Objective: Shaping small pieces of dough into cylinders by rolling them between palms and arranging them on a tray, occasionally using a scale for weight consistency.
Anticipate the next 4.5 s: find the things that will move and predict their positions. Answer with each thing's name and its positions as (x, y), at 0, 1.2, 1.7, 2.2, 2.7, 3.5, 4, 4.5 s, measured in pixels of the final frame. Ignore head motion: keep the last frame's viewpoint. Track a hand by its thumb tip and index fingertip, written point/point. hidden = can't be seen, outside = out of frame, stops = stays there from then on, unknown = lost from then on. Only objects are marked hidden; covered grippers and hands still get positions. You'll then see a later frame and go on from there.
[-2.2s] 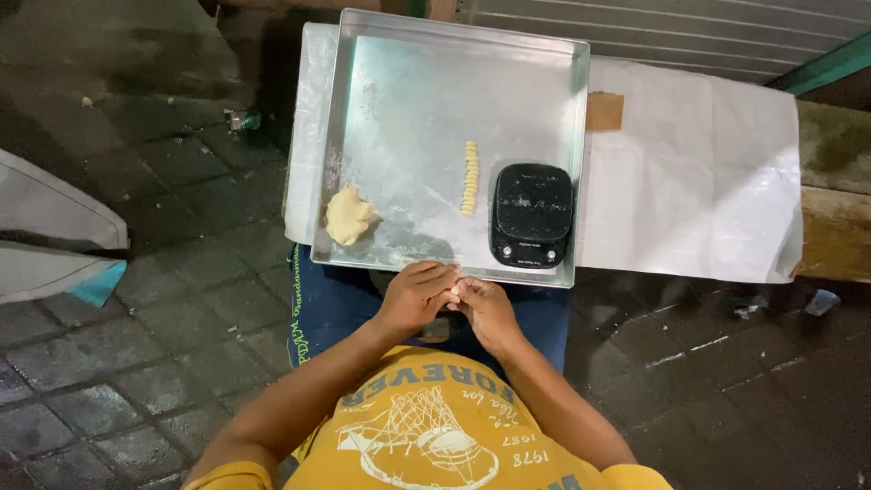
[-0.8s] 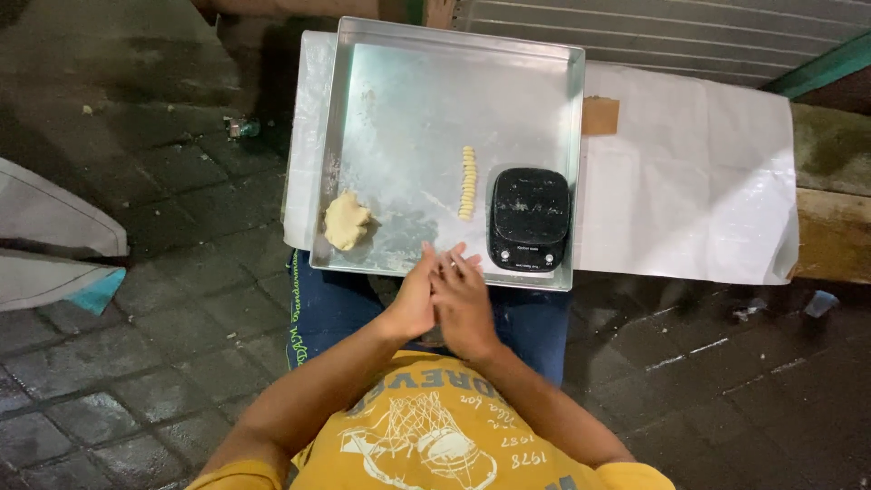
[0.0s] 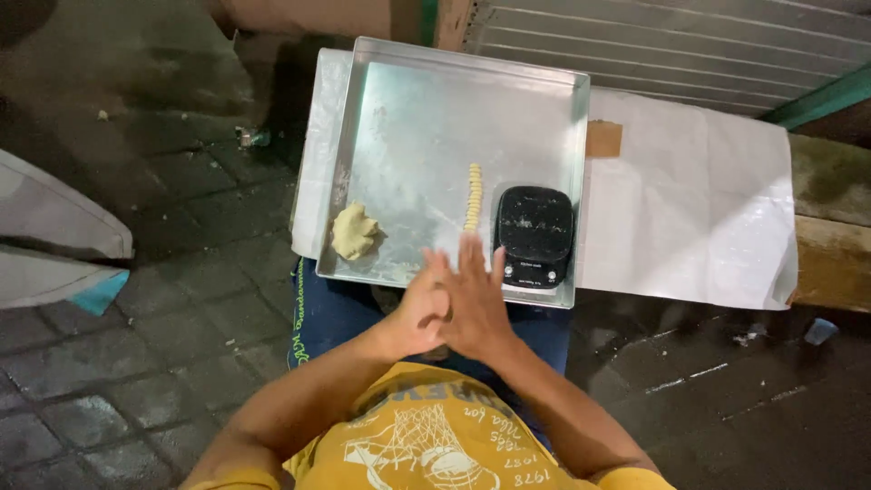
left hand: (461, 317)/(476, 267) (421, 256)/(497, 274) (414, 251)/(494, 263) (417, 241)/(488, 249) (410, 239)/(486, 247) (440, 253)/(493, 257) (449, 262)/(494, 255) (430, 276)/(487, 252)
right hand: (414, 333)/(437, 248) (397, 403)/(386, 302) (392, 405)/(391, 302) (396, 390)/(403, 295) (400, 388)/(402, 298) (422, 317)/(449, 244) (434, 327)/(453, 243) (424, 311)/(449, 243)

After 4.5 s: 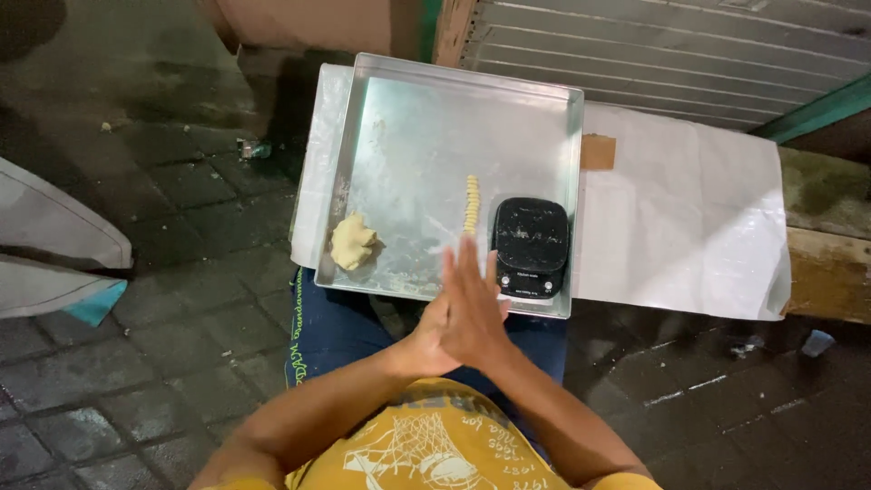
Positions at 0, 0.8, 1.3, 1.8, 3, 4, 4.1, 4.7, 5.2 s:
left hand: (428, 282)/(485, 260) (410, 245)/(480, 255) (416, 249)/(486, 267) (415, 251)/(489, 269) (420, 255)/(489, 271) (413, 249)/(480, 259) (431, 262)/(483, 263) (437, 277)/(486, 277) (434, 287)/(476, 262)
right hand: (421, 318)/(447, 250) (417, 375)/(430, 277) (410, 378)/(426, 278) (410, 381)/(416, 299) (416, 330)/(443, 254) (411, 366)/(427, 276) (415, 347)/(436, 259) (421, 333)/(443, 249) (417, 343)/(426, 268)

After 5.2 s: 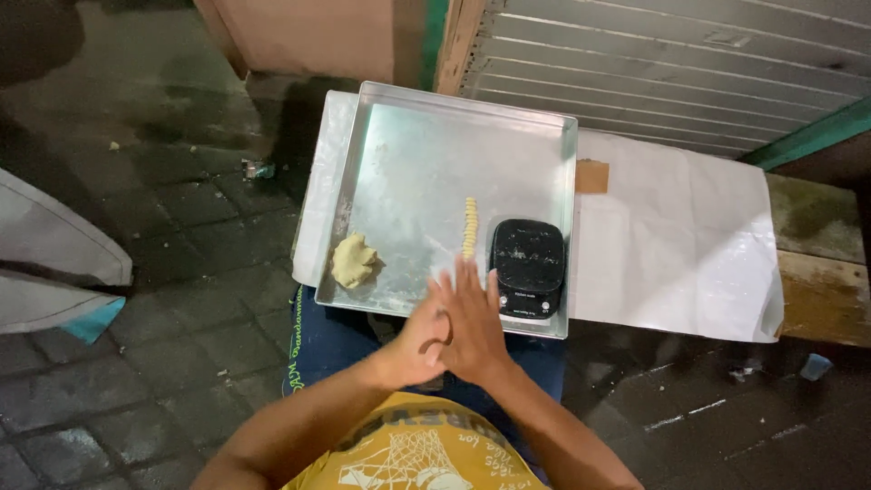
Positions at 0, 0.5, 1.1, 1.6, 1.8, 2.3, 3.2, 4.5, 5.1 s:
left hand: (436, 301)/(477, 278) (425, 284)/(475, 279) (423, 288)/(465, 275) (422, 300)/(467, 283) (440, 307)/(466, 288) (436, 368)/(437, 277) (413, 279)/(476, 274) (435, 281)/(477, 267) (432, 292)/(486, 283)
right hand: (419, 356)/(429, 283) (412, 366)/(429, 288) (413, 371)/(429, 285) (404, 394)/(406, 309) (412, 365)/(428, 272) (396, 402)/(403, 300) (402, 400)/(404, 300) (417, 362)/(433, 270) (420, 357)/(430, 266)

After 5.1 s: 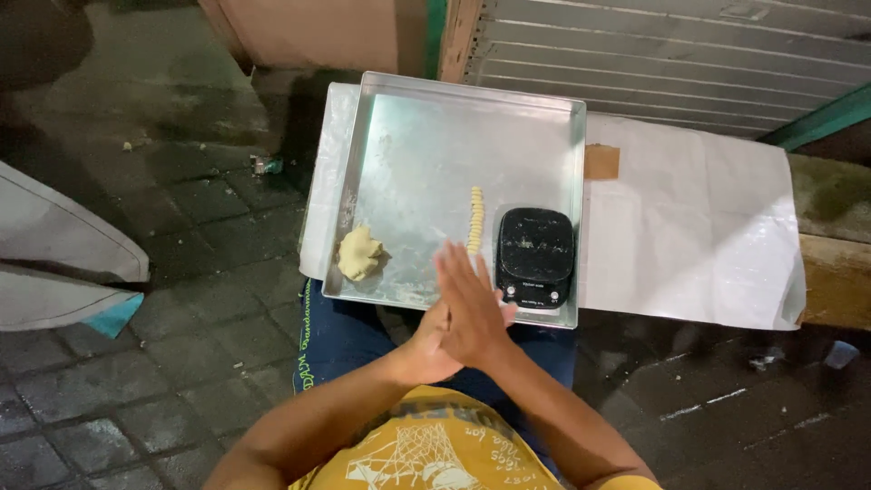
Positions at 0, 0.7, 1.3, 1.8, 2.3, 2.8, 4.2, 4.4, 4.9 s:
left hand: (435, 283)/(492, 273) (429, 316)/(469, 295) (410, 326)/(434, 285) (410, 369)/(417, 274) (452, 343)/(452, 264) (451, 312)/(470, 264) (412, 359)/(418, 259) (408, 328)/(441, 275) (413, 367)/(412, 265)
right hand: (424, 350)/(433, 257) (420, 356)/(429, 270) (403, 385)/(405, 289) (408, 390)/(409, 299) (427, 354)/(444, 259) (432, 355)/(446, 264) (408, 388)/(411, 283) (394, 405)/(394, 294) (416, 384)/(417, 281)

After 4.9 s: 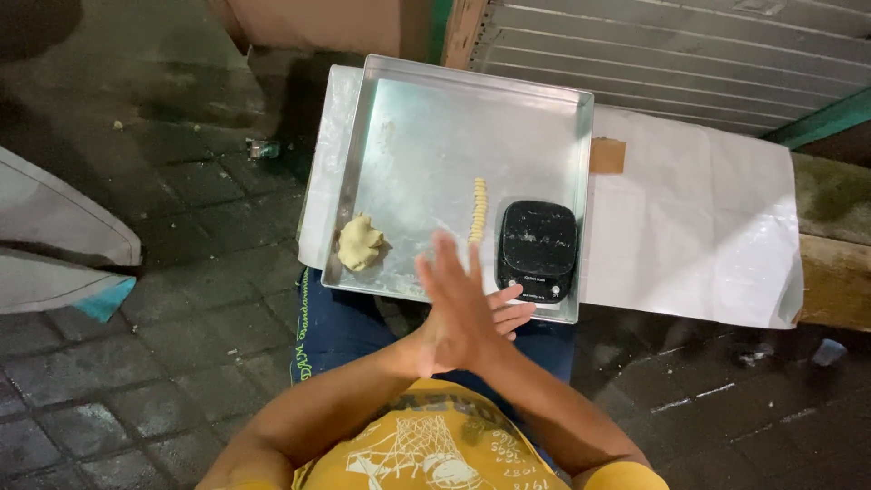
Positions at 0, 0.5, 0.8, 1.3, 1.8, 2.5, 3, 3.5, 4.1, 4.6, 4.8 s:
small dough piece: hidden hidden hidden hidden hidden hidden hidden (457, 279) (452, 291) (463, 269) (467, 261)
left hand: (418, 361)/(419, 257) (425, 337)/(466, 246) (425, 244)/(499, 254) (401, 313)/(424, 277) (420, 331)/(453, 264) (427, 241)/(507, 254) (431, 227)/(487, 222) (416, 228)/(488, 231) (415, 235)/(442, 233) (391, 254)/(367, 210) (393, 256)/(368, 211)
right hand: (419, 377)/(422, 273) (431, 349)/(439, 246) (410, 394)/(403, 294) (413, 389)/(407, 290) (406, 373)/(414, 271) (405, 399)/(401, 291) (428, 346)/(454, 247) (524, 270)/(512, 211) (447, 295)/(451, 291) (481, 249)/(480, 248) (478, 246)/(478, 247)

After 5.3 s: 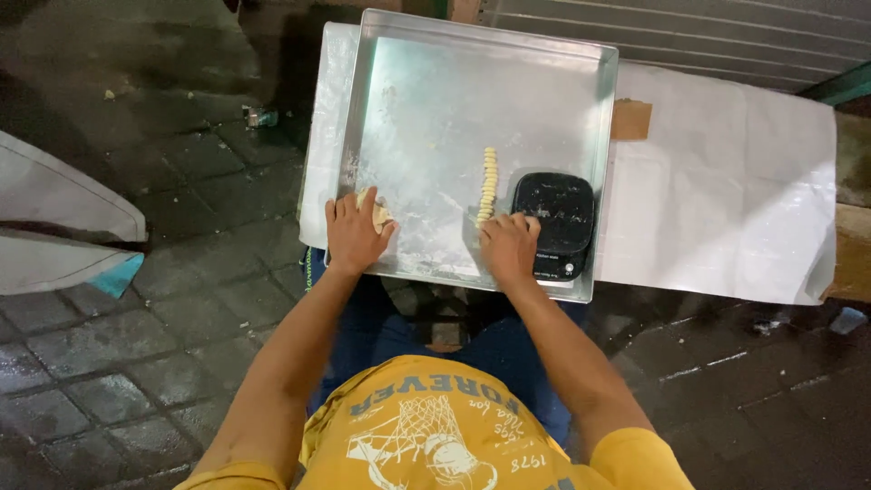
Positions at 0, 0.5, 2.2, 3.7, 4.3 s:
large lump of yellow dough: (366, 212) (372, 218) (444, 321) (428, 289) (431, 291)
left hand: (395, 228)/(372, 190) (390, 219)/(381, 209) (415, 257)/(430, 284) (439, 305)/(441, 276) (442, 304)/(441, 284)
right hand: (482, 229)/(485, 238) (454, 346)/(457, 342) (410, 328)/(424, 300) (443, 292)/(446, 272) (456, 281)/(451, 277)

